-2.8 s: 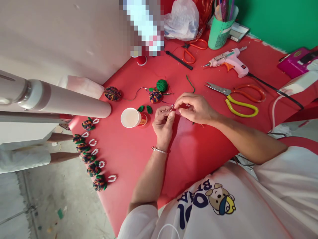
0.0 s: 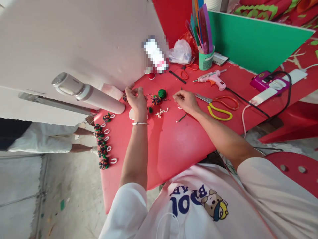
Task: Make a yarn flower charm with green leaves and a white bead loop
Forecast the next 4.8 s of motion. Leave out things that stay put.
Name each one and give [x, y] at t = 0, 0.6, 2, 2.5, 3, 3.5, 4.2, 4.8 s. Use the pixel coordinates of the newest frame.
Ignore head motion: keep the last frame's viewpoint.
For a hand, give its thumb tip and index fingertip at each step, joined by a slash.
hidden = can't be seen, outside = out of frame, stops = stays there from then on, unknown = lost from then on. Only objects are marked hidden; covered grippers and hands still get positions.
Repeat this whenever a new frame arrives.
red thread strung with white beads: [179, 107] [178, 108] [182, 106] [167, 107] [162, 111] stops
left hand: [140, 85]/[138, 84] [178, 120]/[178, 121] [235, 183]/[235, 184] [160, 110]/[157, 112] [159, 108]/[158, 111] [159, 108]/[159, 110] stops
right hand: [173, 95]/[174, 99] [171, 99]/[172, 102] [170, 93]/[174, 96] [164, 107]/[169, 108] [163, 111]/[166, 114] stops

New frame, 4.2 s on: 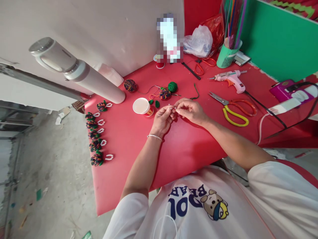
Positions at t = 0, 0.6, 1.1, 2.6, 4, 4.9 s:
right hand: [175, 110]/[176, 113] [175, 111]/[177, 114] [175, 109]/[176, 112] [179, 106]/[179, 108] [177, 110]/[179, 111] [182, 102]/[180, 104]

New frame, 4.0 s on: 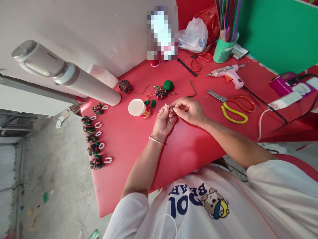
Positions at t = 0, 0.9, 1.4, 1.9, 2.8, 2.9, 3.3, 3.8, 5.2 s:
red thread strung with white beads: [172, 108] [175, 110] [178, 115] [185, 110] [183, 112] [183, 113] [176, 110] [177, 109] [175, 118]
left hand: [169, 102]/[169, 108] [171, 109]/[170, 113] [176, 119]/[176, 122] [170, 113]/[169, 118] [167, 111]/[167, 117] [166, 110]/[165, 116] [168, 111]/[167, 117] [166, 110]/[165, 115] [173, 115]/[175, 116]
right hand: [173, 109]/[175, 110] [179, 101]/[176, 104] [178, 107]/[176, 104] [184, 98]/[180, 93] [182, 98]/[184, 101] [185, 94]/[187, 98] [180, 106]/[178, 104] [179, 100]/[180, 90] [175, 99]/[176, 96]

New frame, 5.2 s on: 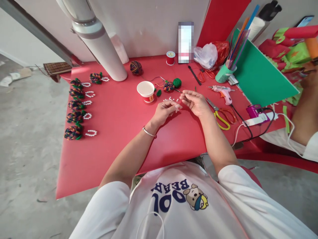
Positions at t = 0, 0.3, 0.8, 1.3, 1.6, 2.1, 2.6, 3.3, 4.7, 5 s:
red thread strung with white beads: [178, 110] [176, 109] [184, 109] [172, 112] [173, 114] [171, 117] [172, 116] [170, 116] [167, 117] [167, 117]
left hand: [180, 105]/[179, 108] [177, 105]/[173, 109] [169, 110]/[165, 114] [156, 117]/[154, 120] [150, 113]/[147, 117] [159, 122]/[162, 119] [159, 123]/[162, 121] [160, 121]/[163, 120] [161, 121]/[165, 118] [161, 121]/[165, 118]
right hand: [183, 94]/[184, 92] [186, 93]/[188, 89] [191, 90]/[192, 89] [180, 100]/[178, 99] [179, 101]/[177, 100] [178, 104]/[174, 104] [178, 112]/[175, 112] [174, 117]/[173, 115] [171, 117]/[175, 114] [172, 116]/[176, 113]

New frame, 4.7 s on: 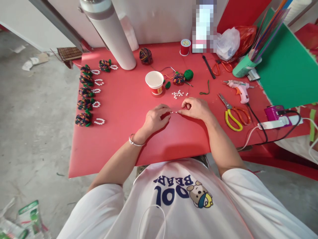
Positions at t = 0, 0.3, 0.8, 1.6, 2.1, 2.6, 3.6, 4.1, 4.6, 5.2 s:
red thread strung with white beads: [175, 112] [176, 112] [182, 113] [185, 112] [185, 112] [185, 112] [171, 109] [166, 112] [173, 111] [166, 112]
left hand: [168, 115]/[172, 112] [168, 115]/[172, 112] [163, 113]/[167, 109] [151, 92]/[173, 101] [154, 93]/[172, 100] [151, 92]/[171, 100] [151, 91]/[169, 99] [158, 94]/[173, 102] [158, 92]/[171, 102] [164, 94]/[172, 103]
right hand: [178, 112]/[183, 109] [180, 110]/[184, 108] [189, 95]/[188, 93] [165, 113]/[161, 115] [160, 142]/[161, 139] [156, 138]/[161, 135] [172, 108]/[169, 108] [168, 110]/[168, 113] [172, 106]/[171, 108] [168, 107]/[167, 109]

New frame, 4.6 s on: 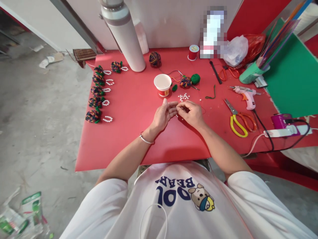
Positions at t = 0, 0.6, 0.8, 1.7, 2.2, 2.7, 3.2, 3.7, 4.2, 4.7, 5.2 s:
red thread strung with white beads: [180, 113] [174, 113] [178, 114] [170, 119] [164, 122] stops
left hand: [165, 94]/[177, 104] [171, 97]/[178, 106] [180, 108]/[178, 110] [179, 108]/[178, 112] [178, 109]/[179, 111] [176, 108]/[176, 111] [176, 108]/[176, 112] stops
right hand: [177, 108]/[176, 110] [174, 109]/[172, 111] [177, 106]/[176, 107] [180, 104]/[180, 104] [180, 106]/[182, 106] [180, 106]/[182, 103] [179, 109]/[180, 106] [178, 110]/[181, 106] [178, 110]/[181, 107] [178, 109]/[180, 106] [176, 111]/[178, 108]

